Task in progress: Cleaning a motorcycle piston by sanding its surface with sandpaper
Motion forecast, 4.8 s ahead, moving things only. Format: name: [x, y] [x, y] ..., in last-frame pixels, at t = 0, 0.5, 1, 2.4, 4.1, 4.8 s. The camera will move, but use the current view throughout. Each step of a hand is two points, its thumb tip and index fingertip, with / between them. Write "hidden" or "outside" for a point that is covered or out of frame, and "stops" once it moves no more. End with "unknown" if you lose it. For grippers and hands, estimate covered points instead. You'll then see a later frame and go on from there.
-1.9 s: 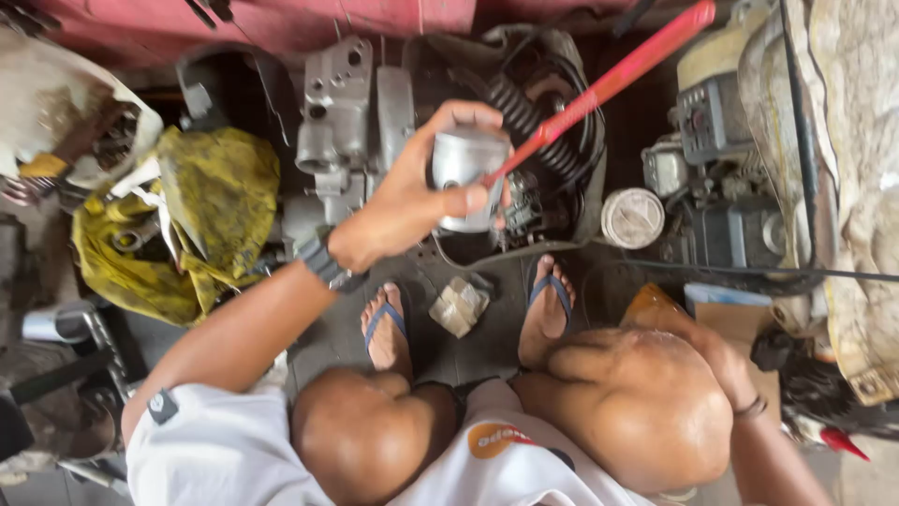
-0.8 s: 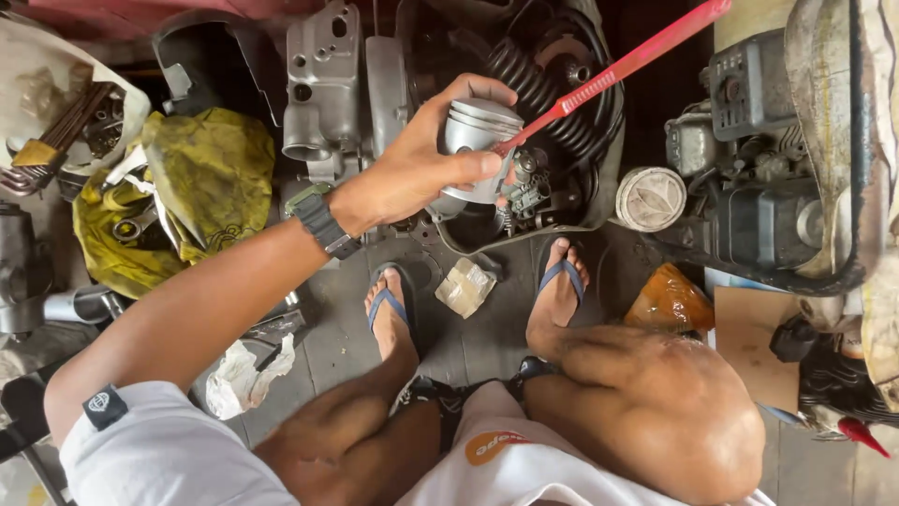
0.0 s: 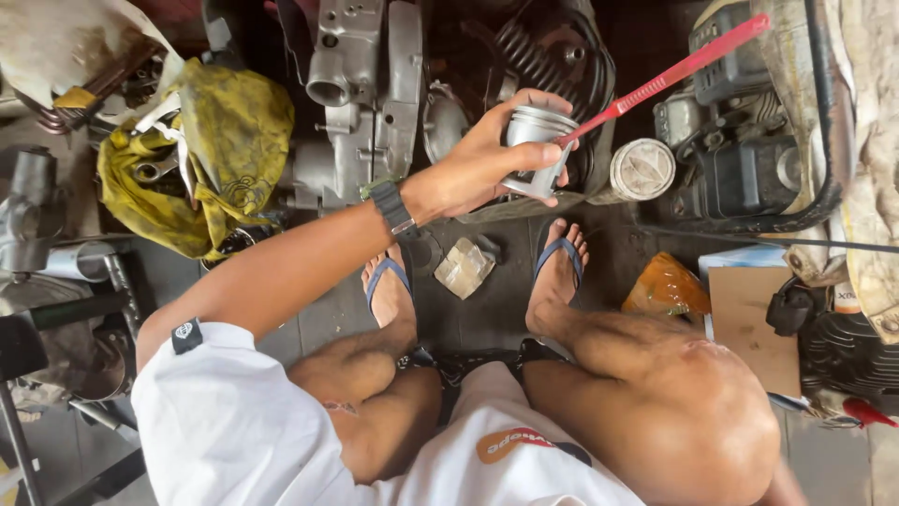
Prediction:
silver motorcycle piston: [535, 150] [545, 204] [525, 215] [529, 216] [535, 230] [542, 234]
red-handled brush: [653, 84] [679, 140] [617, 191] [623, 184] [599, 219] [590, 231]
left hand: [552, 162]/[569, 111] [560, 216]/[580, 160] [511, 160]/[556, 168] [521, 169]/[556, 168] [531, 182]/[563, 190] [537, 187]/[565, 196]
right hand: [552, 396]/[545, 345] [616, 207]/[612, 132] [619, 141]/[647, 182] [646, 121]/[683, 187] [611, 159]/[642, 193] [605, 161]/[636, 199]

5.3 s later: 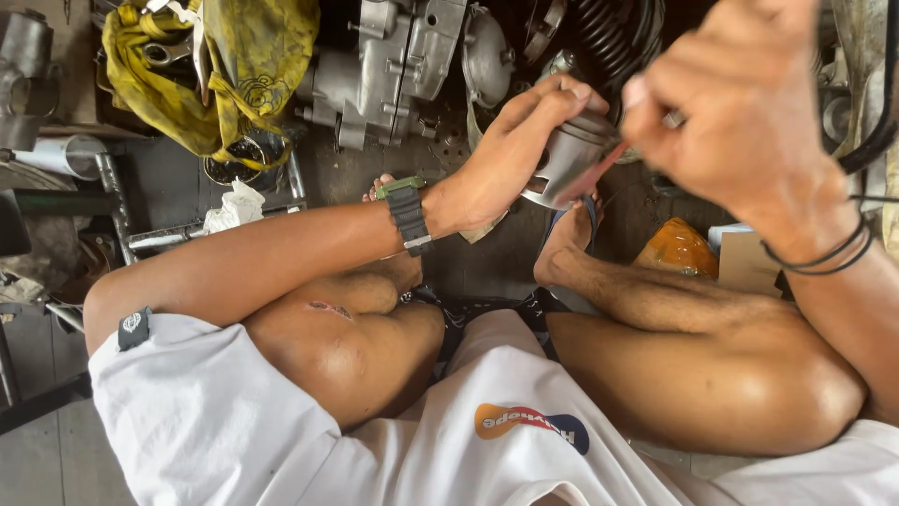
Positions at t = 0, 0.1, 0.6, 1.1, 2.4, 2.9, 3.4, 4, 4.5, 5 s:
silver motorcycle piston: [570, 159] [570, 158] [560, 156] [555, 146] [571, 146] [568, 158] [566, 153] stops
red-handled brush: [618, 152] [611, 165] [626, 135] [604, 151] [646, 142] [628, 169] [634, 150] [642, 124] [618, 156] [631, 143]
left hand: [574, 95]/[601, 109] [574, 97]/[599, 115] [563, 93]/[594, 109] [560, 82]/[591, 98] [565, 89]/[596, 106] stops
right hand: [638, 68]/[681, 113] [630, 76]/[666, 116] [649, 50]/[693, 104] [635, 58]/[677, 105] [684, 70]/[689, 100] [676, 82]/[682, 109] unknown

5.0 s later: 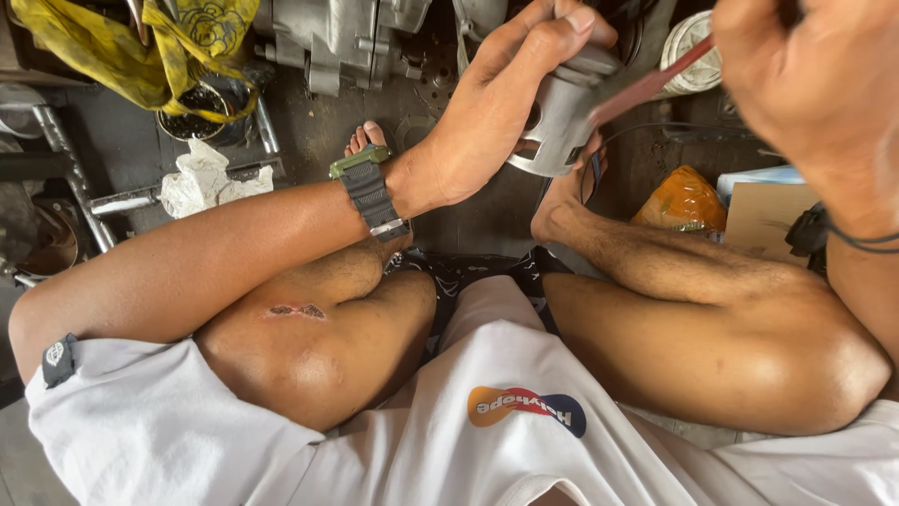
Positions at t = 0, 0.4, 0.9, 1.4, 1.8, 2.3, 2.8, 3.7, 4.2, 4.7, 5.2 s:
silver motorcycle piston: [562, 112] [564, 113] [525, 78] [571, 91] [570, 90] [567, 87] [517, 60] [565, 95] [562, 97] [563, 104] [566, 113]
red-handled brush: [649, 96] [660, 84] hidden hidden hidden hidden [520, 185] stops
dark grey sandpaper piece: hidden hidden hidden hidden hidden hidden [587, 115] [599, 104] [596, 108] [633, 125] [642, 115]
left hand: [573, 31]/[609, 51] [574, 32]/[610, 49] [501, 2]/[560, 46] [546, 16]/[597, 59] [541, 20]/[591, 63] [543, 14]/[593, 50] outside [558, 4]/[601, 28] [554, 11]/[600, 26] [561, 23]/[601, 39] [569, 29]/[602, 50]

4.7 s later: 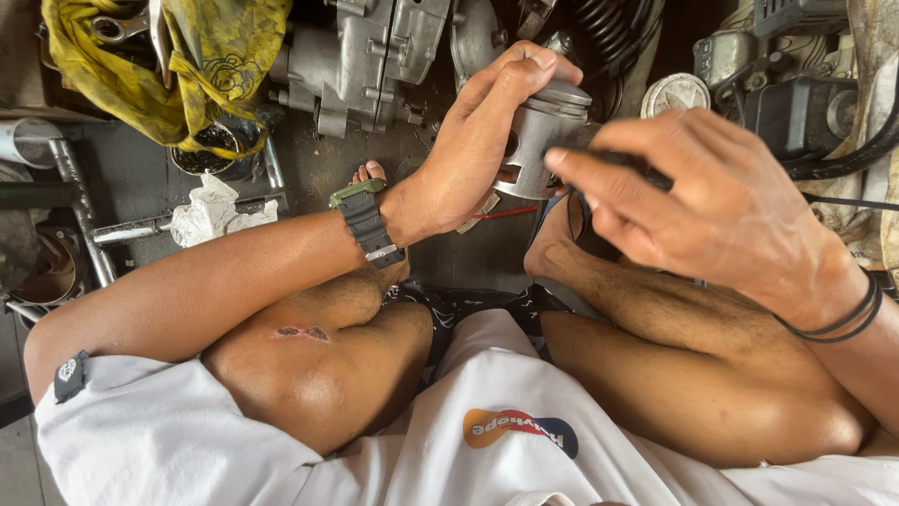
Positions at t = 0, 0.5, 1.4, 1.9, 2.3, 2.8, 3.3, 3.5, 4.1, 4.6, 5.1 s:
dark grey sandpaper piece: [607, 160] [615, 151] [607, 182] [591, 202] [610, 188] [592, 173] [597, 189] [620, 160] [624, 174] [631, 169] [593, 199]
left hand: [538, 71]/[576, 85] [545, 76]/[576, 94] [546, 79]/[577, 98] [543, 79]/[578, 100] [543, 79]/[580, 99] [545, 77]/[581, 97] [549, 82]/[582, 104] [547, 80]/[580, 102] stops
right hand: [608, 184]/[561, 157] [615, 169]/[575, 147] [601, 168]/[571, 142] [592, 194]/[551, 166] [601, 169]/[573, 141] [606, 176]/[560, 153] [596, 200]/[543, 176] [621, 163]/[572, 148] [617, 213]/[587, 133] [615, 181]/[585, 135] [579, 216]/[563, 158]

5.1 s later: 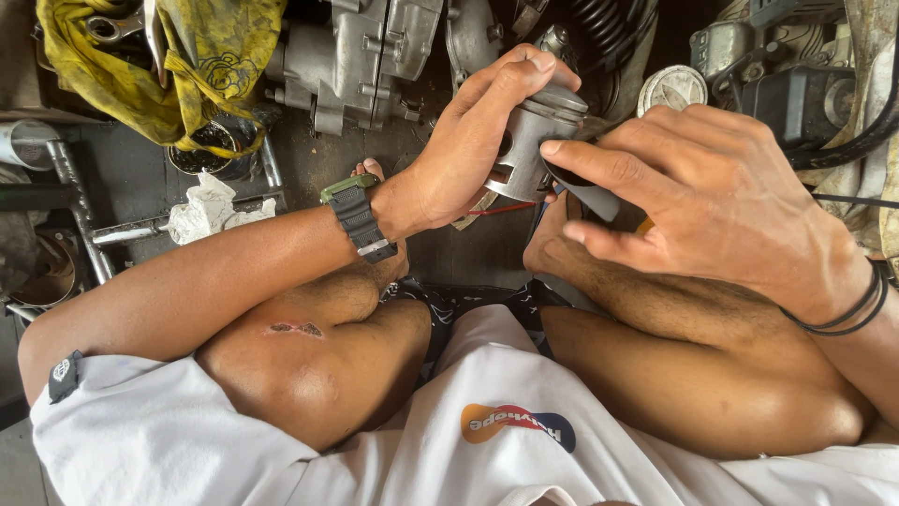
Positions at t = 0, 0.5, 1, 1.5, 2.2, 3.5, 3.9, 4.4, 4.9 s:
dark grey sandpaper piece: [590, 193] [581, 211] [598, 187] [573, 225] [608, 196] [585, 186] [612, 159] [587, 188] [612, 170]
left hand: [536, 70]/[573, 90] [535, 67]/[570, 94] [537, 70]/[571, 91] [541, 80]/[575, 101] [542, 78]/[576, 99] [545, 78]/[578, 107] [547, 80]/[580, 105] [548, 83]/[578, 111] [549, 86]/[581, 115]
right hand: [576, 210]/[559, 152] [572, 210]/[541, 166] [580, 179]/[567, 132] [552, 215]/[527, 171] [584, 164]/[572, 142] [577, 198]/[545, 177] [587, 172]/[564, 153] [581, 192]/[546, 185] [589, 181]/[563, 158]

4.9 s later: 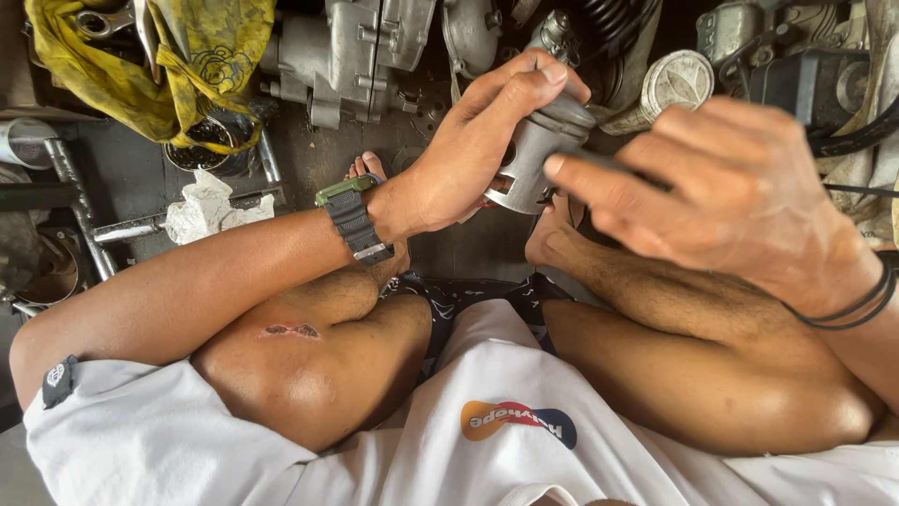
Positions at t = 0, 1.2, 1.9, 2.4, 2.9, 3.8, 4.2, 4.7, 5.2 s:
silver motorcycle piston: [539, 153] [539, 156] [538, 156] [539, 155] [538, 153] [533, 151] [535, 147] [534, 142] [526, 135]
dark grey sandpaper piece: [612, 164] [591, 180] [604, 165] [589, 184] [616, 165] [615, 143] [604, 162] [615, 125] [599, 143]
left hand: [545, 79]/[580, 108] [552, 83]/[579, 111] [550, 81]/[576, 111] [549, 84]/[577, 111] [549, 77]/[575, 107] [545, 74]/[574, 102] [547, 68]/[576, 97] [549, 59]/[581, 93] [541, 49]/[571, 92]
right hand: [589, 176]/[561, 153] [588, 193]/[548, 175] [597, 173]/[560, 160] [587, 198]/[552, 180] [595, 180]/[566, 160] [611, 147]/[573, 137] [604, 175]/[562, 158] [611, 152]/[566, 126] [590, 150]/[540, 119]

